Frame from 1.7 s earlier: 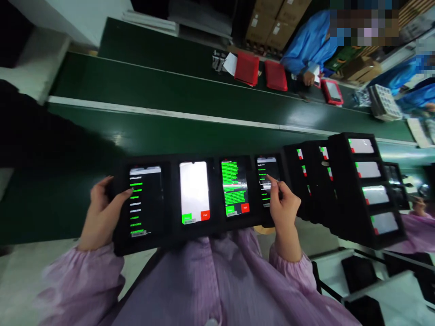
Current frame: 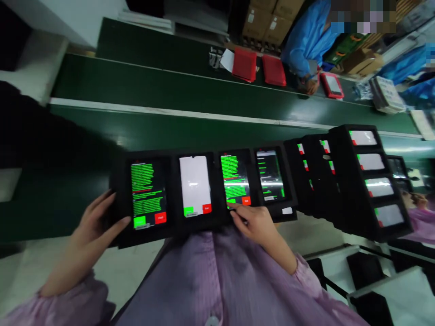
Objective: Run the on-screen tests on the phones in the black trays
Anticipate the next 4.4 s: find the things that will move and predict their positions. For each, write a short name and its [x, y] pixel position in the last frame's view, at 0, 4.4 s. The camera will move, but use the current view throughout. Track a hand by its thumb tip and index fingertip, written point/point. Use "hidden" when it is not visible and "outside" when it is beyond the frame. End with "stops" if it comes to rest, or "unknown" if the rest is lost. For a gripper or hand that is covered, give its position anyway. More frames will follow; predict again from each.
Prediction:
right hand: [234, 212]/[230, 220] [270, 202]/[264, 195]

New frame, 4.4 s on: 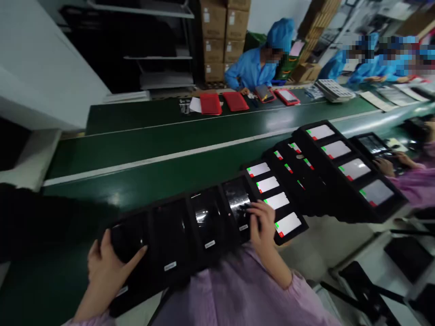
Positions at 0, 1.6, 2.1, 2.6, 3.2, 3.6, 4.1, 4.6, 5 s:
black tray of four phones: [187, 234] [186, 232] [189, 232] [189, 232] [189, 231] [190, 229] [191, 227] stops
right hand: [253, 216]/[247, 211] [231, 210]/[230, 200] [244, 200]/[243, 196] [210, 238]/[206, 234] [215, 219]/[211, 216] [234, 212]/[228, 205] [179, 281]/[184, 274] [179, 259]/[181, 258] [176, 275]/[178, 271]

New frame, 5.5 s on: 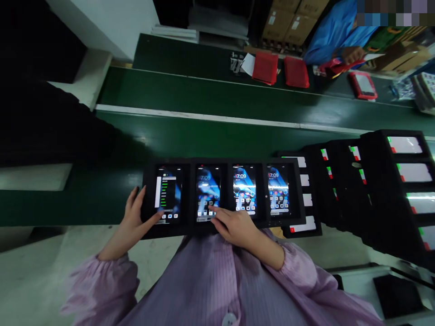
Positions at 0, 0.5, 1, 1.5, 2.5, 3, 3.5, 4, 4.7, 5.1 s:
black tray of four phones: [224, 194] [224, 194] [222, 193] [221, 195] [215, 197] [214, 196] [214, 196] [216, 195] [217, 196] [220, 194]
left hand: [160, 206]/[146, 185] [161, 191]/[150, 177] stops
right hand: [210, 219]/[207, 216] [206, 211]/[205, 211] [234, 214]/[227, 215] [253, 211]/[247, 212] [291, 222]/[283, 230] [296, 209]/[282, 209] [285, 202]/[274, 194] [243, 191]/[238, 191] [272, 187]/[264, 178] [216, 193]/[212, 193]

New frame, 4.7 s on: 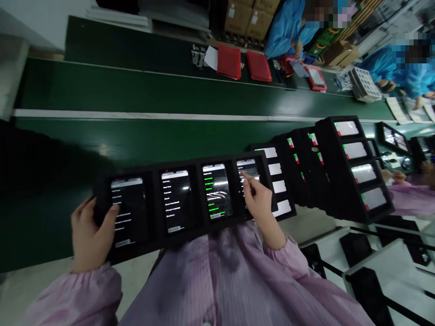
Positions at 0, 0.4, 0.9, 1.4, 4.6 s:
black tray of four phones: [192, 198] [195, 195] [199, 194] [200, 194] hidden
left hand: [116, 203]/[103, 194] [111, 203]/[104, 195] [115, 189]/[103, 190] [106, 216]/[99, 200] unknown
right hand: [243, 180]/[236, 172] [186, 197]/[183, 197] [199, 199]/[195, 206] [186, 220]/[184, 225] [254, 203]/[250, 210]

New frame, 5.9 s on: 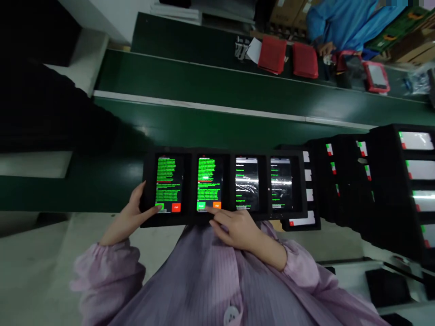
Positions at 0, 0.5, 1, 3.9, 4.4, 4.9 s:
black tray of four phones: [225, 185] [226, 186] [226, 186] hidden [306, 194] [306, 194]
black tray of four phones: hidden hidden hidden hidden [224, 192] [214, 190]
right hand: [206, 222]/[206, 224] [214, 218]/[211, 224] [213, 217]/[211, 221] unknown

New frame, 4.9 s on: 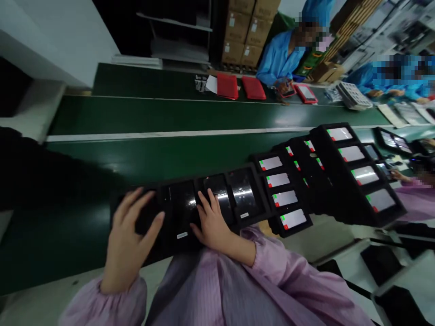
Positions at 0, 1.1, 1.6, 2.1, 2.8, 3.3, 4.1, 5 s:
left hand: [159, 211]/[142, 195] [153, 206]/[116, 192] [150, 211]/[107, 193] [136, 215]/[98, 199] [136, 212]/[93, 208] [129, 210]/[114, 203] [139, 243]/[114, 221] [138, 232]/[109, 215]
right hand: [189, 222]/[193, 204] [215, 205]/[217, 193] [246, 196]/[248, 190] [243, 194]/[244, 187] [209, 218]/[206, 211] [247, 198]/[241, 192] [184, 236]/[180, 230] [241, 216]/[234, 218]

